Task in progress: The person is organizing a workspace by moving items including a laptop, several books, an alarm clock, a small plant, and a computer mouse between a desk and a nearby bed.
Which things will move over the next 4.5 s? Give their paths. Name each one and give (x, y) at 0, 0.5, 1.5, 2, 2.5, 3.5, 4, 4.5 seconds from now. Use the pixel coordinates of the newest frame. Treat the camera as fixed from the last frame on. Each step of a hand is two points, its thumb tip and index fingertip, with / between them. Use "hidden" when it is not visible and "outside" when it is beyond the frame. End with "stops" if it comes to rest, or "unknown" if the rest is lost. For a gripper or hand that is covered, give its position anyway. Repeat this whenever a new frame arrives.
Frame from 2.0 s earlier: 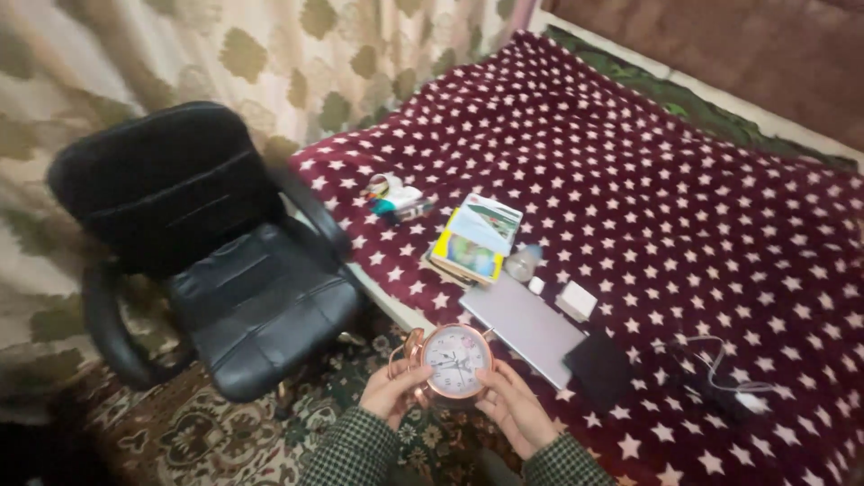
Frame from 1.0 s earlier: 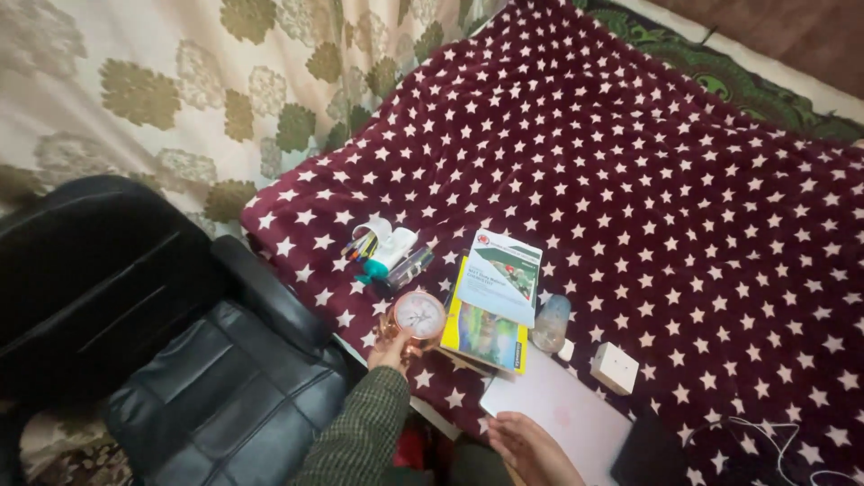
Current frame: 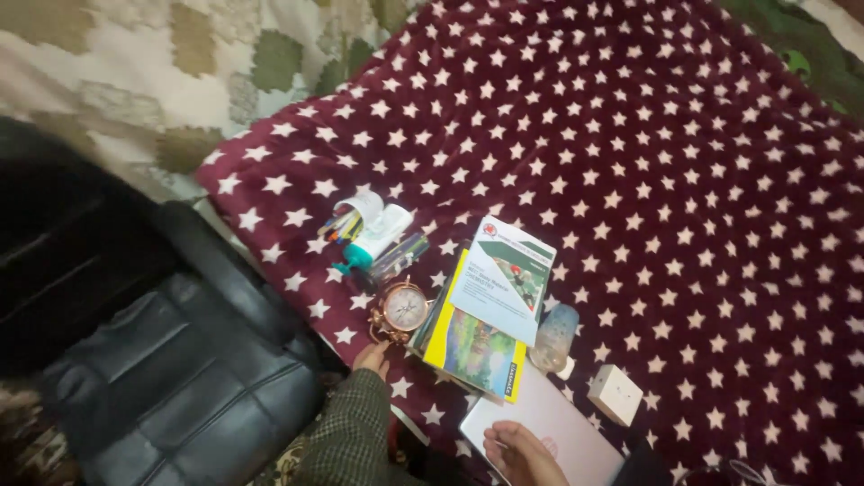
left hand: (388, 339)/(373, 345) (259, 404)/(261, 393) outside outside outside unknown
right hand: (498, 420)/(496, 425) (397, 381)/(387, 378) outside outside outside outside outside outside

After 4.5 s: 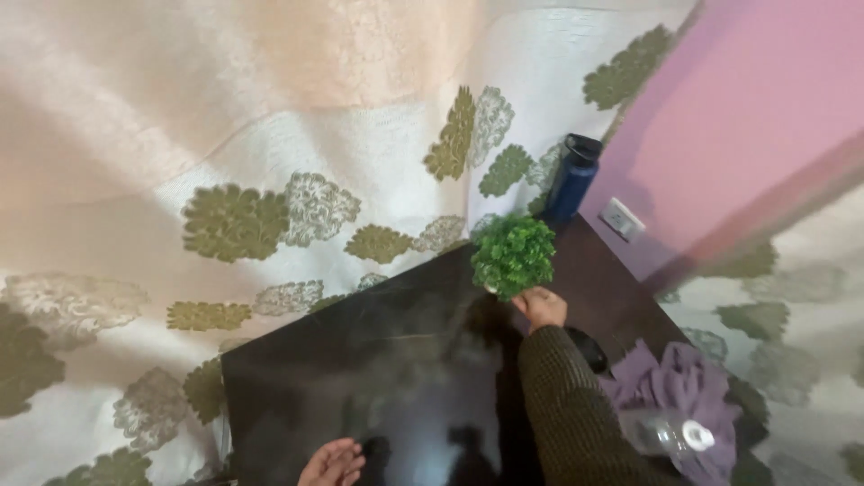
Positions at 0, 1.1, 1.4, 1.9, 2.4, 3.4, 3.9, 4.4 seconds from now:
small green plant in white pot: (513, 257) outside outside hidden hidden hidden hidden outside
left hand: (347, 452)/(352, 442) outside outside outside outside outside unknown
right hand: (523, 291)/(526, 291) outside outside unknown

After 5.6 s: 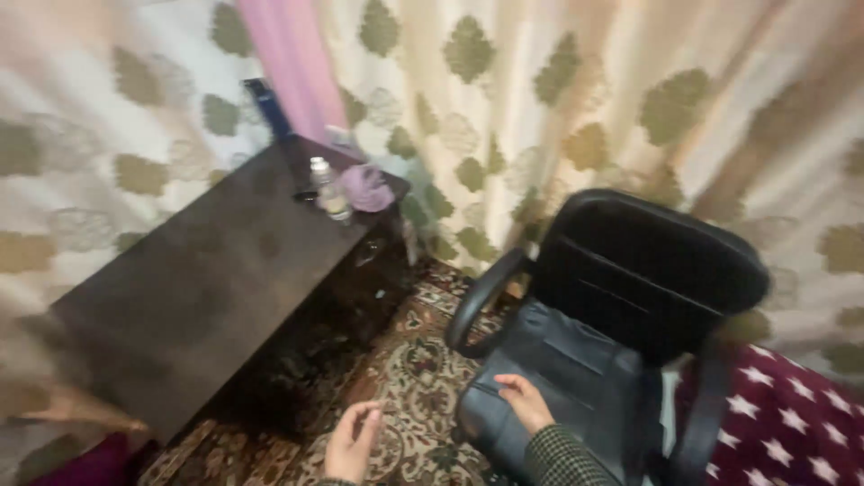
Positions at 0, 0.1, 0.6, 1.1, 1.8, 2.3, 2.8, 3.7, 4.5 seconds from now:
black computer mouse: (306, 197) (306, 197) (306, 197) (306, 197) (312, 195) (313, 201) (246, 213) (327, 296) (420, 360)
left hand: (377, 412)/(379, 406) (332, 406)/(340, 400) (255, 371)/(263, 363) (237, 254)/(217, 247) (222, 242)/(197, 222) (204, 265)/(199, 258) (233, 241)/(240, 242) (311, 287)/(326, 289) (414, 356)/(424, 354)
right hand: (504, 390)/(497, 380) (480, 379)/(473, 372) (392, 303)/(388, 301) (329, 229)/(328, 224) (305, 204)/(307, 183) (309, 210)/(318, 193) (235, 220)/(250, 206) (320, 287)/(336, 289) (408, 353)/(425, 362)

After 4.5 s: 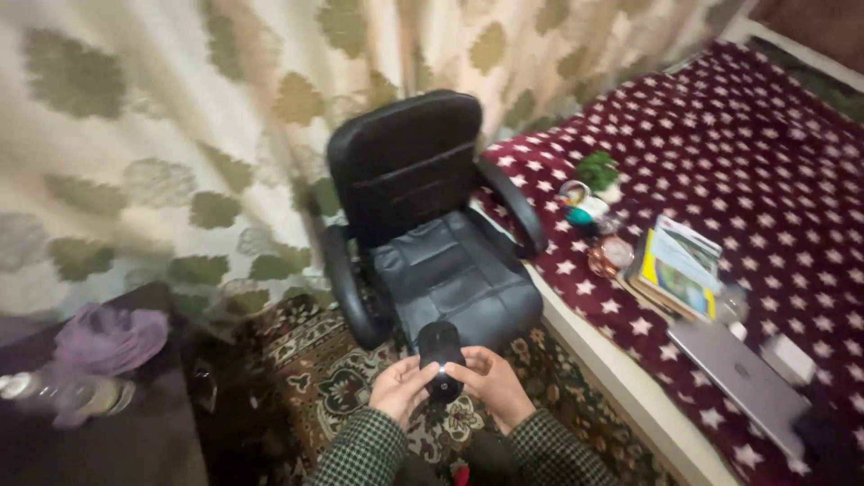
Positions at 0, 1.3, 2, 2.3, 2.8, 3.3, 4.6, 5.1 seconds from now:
black computer mouse: (440, 360) (818, 340) outside outside outside outside hidden hidden
left hand: (437, 363)/(425, 359) (795, 348)/(773, 340) outside outside outside outside (444, 474)/(424, 471) (379, 476)/(361, 479)
right hand: (448, 361)/(454, 354) (823, 349)/(840, 345) outside outside outside outside (609, 331)/(597, 314) (462, 293)/(448, 293)

